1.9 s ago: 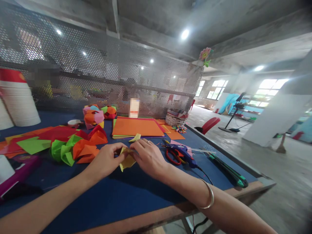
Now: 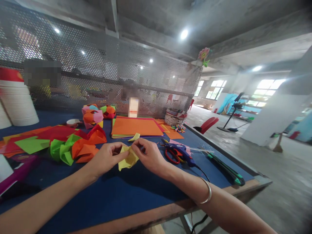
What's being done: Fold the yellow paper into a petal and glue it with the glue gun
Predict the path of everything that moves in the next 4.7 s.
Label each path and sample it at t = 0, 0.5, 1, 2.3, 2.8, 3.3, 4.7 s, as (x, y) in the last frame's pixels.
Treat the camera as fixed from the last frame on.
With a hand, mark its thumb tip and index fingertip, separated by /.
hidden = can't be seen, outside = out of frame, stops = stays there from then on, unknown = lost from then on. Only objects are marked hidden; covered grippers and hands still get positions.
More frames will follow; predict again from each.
yellow folded paper petal: (128, 158) (124, 155) (122, 154) (118, 150) (118, 151) (117, 150) (116, 148)
blue hot glue gun: (180, 150) (180, 150) (179, 148) (144, 144) (144, 145) (144, 146) (179, 147)
left hand: (134, 155)/(130, 154) (131, 152)/(127, 153) (129, 153)/(124, 153) (122, 145)/(121, 148) (122, 146)/(121, 148) (122, 145)/(121, 148) (122, 146)/(119, 145)
right hand: (133, 146)/(132, 151) (179, 139)/(179, 145) (182, 152)/(183, 155) (138, 149)/(138, 145) (138, 149)/(139, 146) (138, 150)/(139, 148) (177, 148)/(175, 151)

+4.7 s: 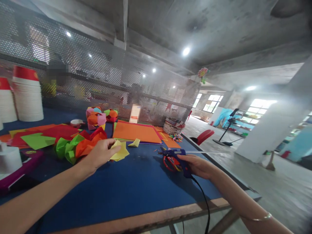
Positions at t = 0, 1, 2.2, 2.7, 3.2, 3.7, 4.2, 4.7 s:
yellow folded paper petal: (120, 151) (125, 158) (125, 164) (124, 163) (125, 162) (124, 160) (126, 163) (126, 166)
left hand: (126, 149)/(122, 148) (132, 156)/(128, 156) (131, 161)/(127, 163) (131, 160)/(126, 161) (128, 158)/(127, 160) (128, 156)/(127, 158) (133, 156)/(129, 159) (128, 159)/(129, 162)
right hand: (176, 156)/(173, 159) (131, 148)/(131, 150) (131, 159)/(132, 163) (131, 155)/(133, 163) (134, 149)/(133, 161) (136, 148)/(133, 158) (131, 158)/(131, 161) (133, 162)/(131, 164)

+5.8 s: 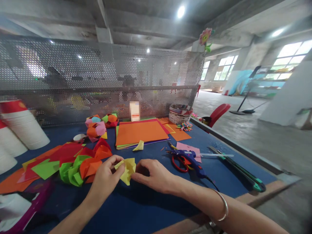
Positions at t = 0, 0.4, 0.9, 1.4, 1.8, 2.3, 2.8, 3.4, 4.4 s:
yellow folded paper petal: (127, 170) (132, 169) (134, 169) (132, 177) (133, 178) (134, 178) (136, 181) (138, 180) (132, 173)
left hand: (126, 162)/(125, 162) (129, 164)/(127, 165) (134, 167)/(135, 161) (133, 166)/(135, 169) (135, 167)/(134, 169) (136, 170)/(135, 172) (137, 171)/(136, 178) (141, 171)/(142, 176) (134, 166)/(133, 172)
right hand: (132, 175)/(137, 176) (141, 170)/(140, 172) (143, 167)/(140, 169) (139, 169)/(137, 170) (139, 169)/(137, 171) (137, 171)/(136, 173) (141, 170)/(139, 173) (143, 169)/(142, 171) unknown

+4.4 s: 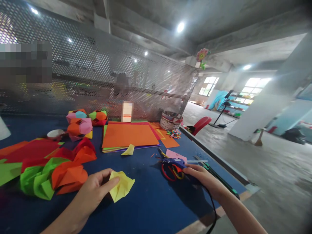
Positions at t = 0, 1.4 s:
yellow folded paper petal: (121, 185) (115, 180)
left hand: (124, 176)/(122, 183) (119, 171)/(115, 179)

